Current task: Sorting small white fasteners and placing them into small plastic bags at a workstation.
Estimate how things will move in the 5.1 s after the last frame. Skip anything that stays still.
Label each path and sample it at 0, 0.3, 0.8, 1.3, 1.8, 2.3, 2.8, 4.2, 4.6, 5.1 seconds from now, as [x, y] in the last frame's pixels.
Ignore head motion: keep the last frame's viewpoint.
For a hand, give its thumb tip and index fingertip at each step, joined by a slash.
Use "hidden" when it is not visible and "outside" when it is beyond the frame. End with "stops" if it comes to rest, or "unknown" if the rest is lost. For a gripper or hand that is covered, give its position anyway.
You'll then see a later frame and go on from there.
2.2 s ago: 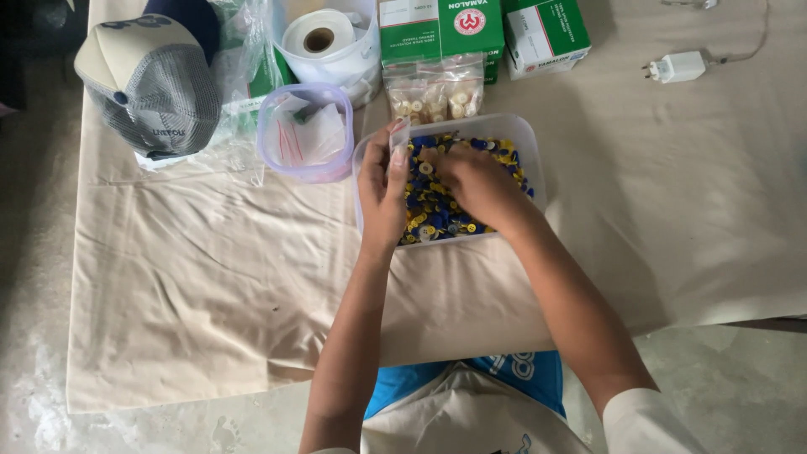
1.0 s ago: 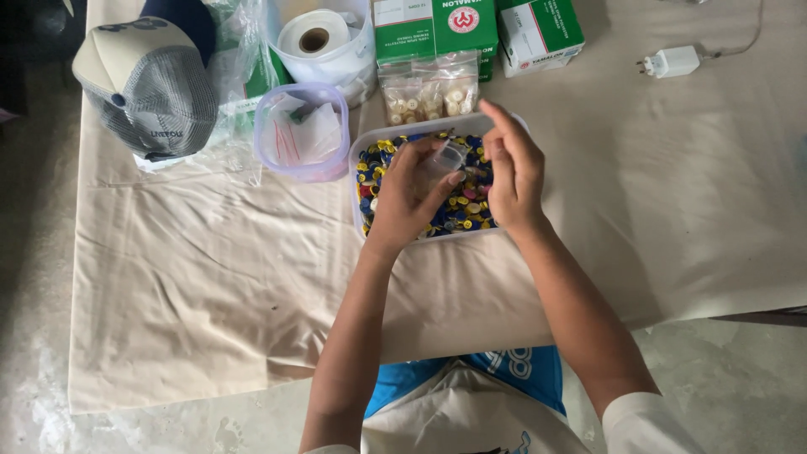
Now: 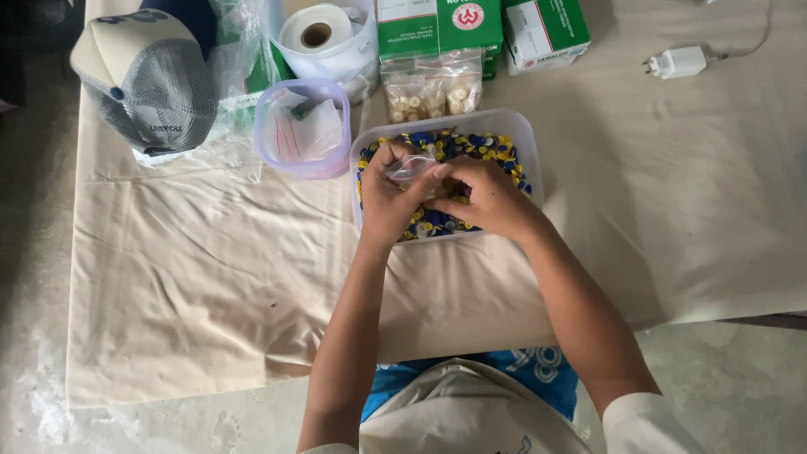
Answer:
small clear zip bag of white buttons: [414, 170] [432, 156] [444, 146] [434, 140] [444, 146] [430, 148] [422, 141] [357, 132] stops
left hand: [438, 168]/[414, 169] [456, 176]/[432, 150] [451, 172]/[439, 160] [441, 168]/[424, 172] [446, 172]/[437, 157] [437, 169]/[423, 170] [435, 165]/[411, 139] [381, 148]/[374, 146] stops
right hand: [427, 200]/[432, 183] [444, 176]/[446, 161] [454, 164]/[452, 164] [456, 166]/[445, 163] [454, 167]/[450, 169] [451, 163]/[437, 159] [450, 179]/[455, 153] [470, 184]/[463, 172] [397, 226]/[394, 217] [457, 188]/[447, 178]

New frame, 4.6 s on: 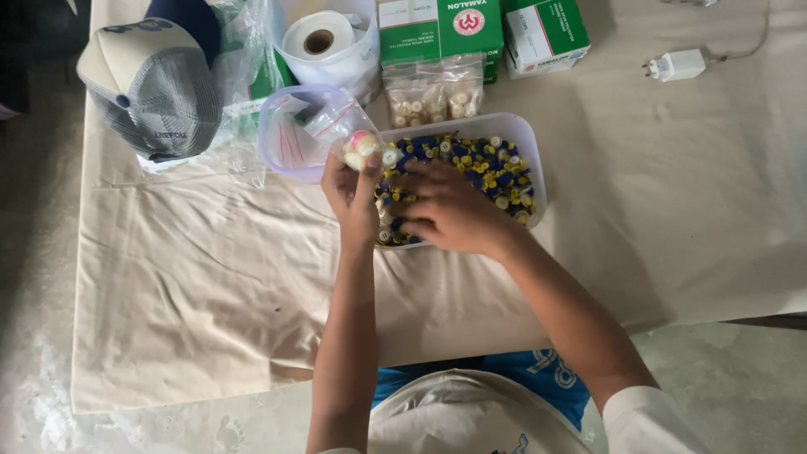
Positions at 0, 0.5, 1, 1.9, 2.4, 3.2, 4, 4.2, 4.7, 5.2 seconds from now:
small clear zip bag of white buttons: [352, 136] [357, 134] [369, 134] [404, 143] [400, 126] [417, 133] [428, 141] [430, 141] [419, 134] [434, 145]
left hand: [375, 154]/[372, 149] [378, 152]/[374, 146] [384, 156]/[376, 152] [416, 149]/[406, 154] [411, 130]/[418, 132] [421, 144]/[421, 121] [434, 150]/[429, 137] [437, 152]/[430, 134] [429, 144]/[420, 125] [445, 156]/[429, 134]
right hand: [400, 227]/[396, 219] [459, 189]/[449, 179] [383, 225]/[398, 228] [461, 144]/[450, 132] [465, 160]/[447, 153] [455, 178]/[452, 173] [452, 182]/[446, 176] [448, 178]/[451, 181] [459, 181]/[456, 174] [437, 141]/[428, 123]

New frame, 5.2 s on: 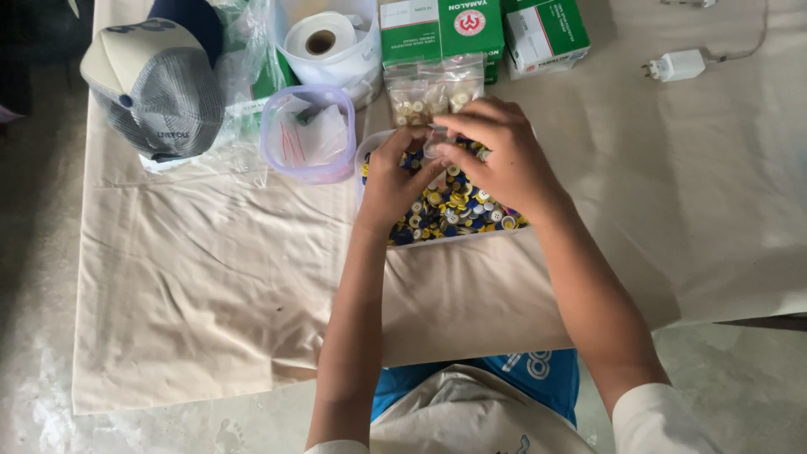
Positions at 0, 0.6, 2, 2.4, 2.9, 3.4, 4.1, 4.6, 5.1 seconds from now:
small clear zip bag of white buttons: [439, 144] [390, 152] [393, 145] [412, 153] [438, 158] [444, 164] [424, 149] [440, 130] [439, 131]
white button: hidden [463, 166] [488, 120] [490, 119] [481, 131] [472, 136] hidden hidden hidden
left hand: [449, 155]/[433, 133] [345, 116]/[406, 97] [383, 125]/[413, 125] [399, 126]/[436, 138] [436, 149]/[456, 150] [436, 158]/[463, 158] [412, 133]/[447, 120] [445, 165]/[437, 153] [445, 167]/[432, 163]
right hand: [442, 139]/[433, 122] [466, 161]/[458, 161] [480, 119]/[485, 114] [482, 117]/[489, 113] [480, 127]/[474, 124] [476, 131]/[467, 122] [428, 180]/[431, 167] [453, 161]/[448, 151] [454, 160]/[452, 161]

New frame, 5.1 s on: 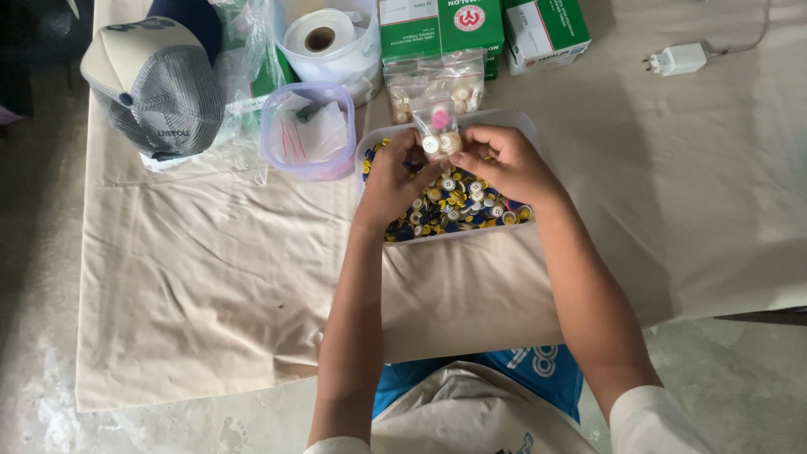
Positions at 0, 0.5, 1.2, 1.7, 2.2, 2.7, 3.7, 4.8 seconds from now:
small clear zip bag of white buttons: [438, 127] [442, 139] [416, 120] [397, 126] [401, 130] [409, 138] [440, 160] [432, 138]
white button: hidden hidden [473, 186] [468, 162] [467, 155] [463, 139] [468, 132] hidden
left hand: [444, 164]/[431, 160] [442, 153]/[434, 146] [416, 139]/[416, 130] [402, 126]/[405, 121] [397, 129]/[407, 114] [384, 122]/[414, 111] [434, 135]/[451, 160] [449, 163]/[438, 146]
right hand: [453, 157]/[451, 157] [443, 166]/[449, 158] [469, 189]/[462, 177] [473, 161]/[460, 155] [474, 155]/[465, 150] [468, 140]/[463, 132] [479, 126]/[463, 122] [441, 157]/[453, 153]

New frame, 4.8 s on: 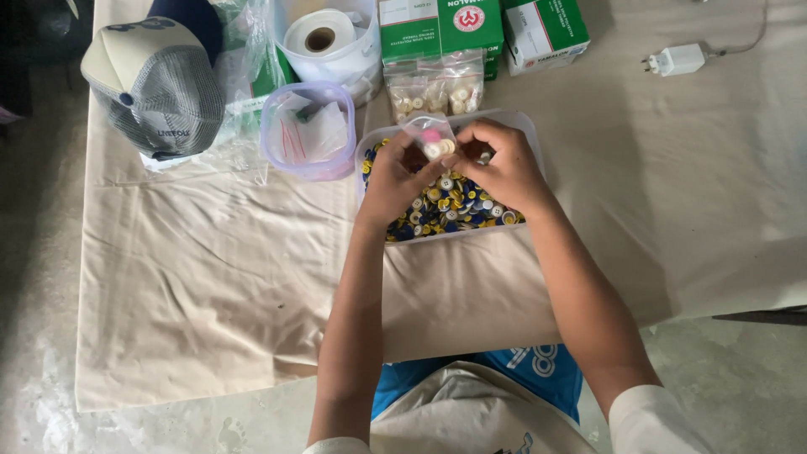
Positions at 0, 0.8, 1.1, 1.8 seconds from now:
small clear zip bag of white buttons: [431, 137] [450, 142] [433, 130] [406, 115]
left hand: [449, 162]/[438, 145] [449, 166]/[437, 133] [440, 147]/[437, 145] [404, 131]/[404, 135]
right hand: [441, 156]/[452, 153] [448, 155]/[447, 123] [451, 145]/[448, 127] [432, 184]/[422, 168]

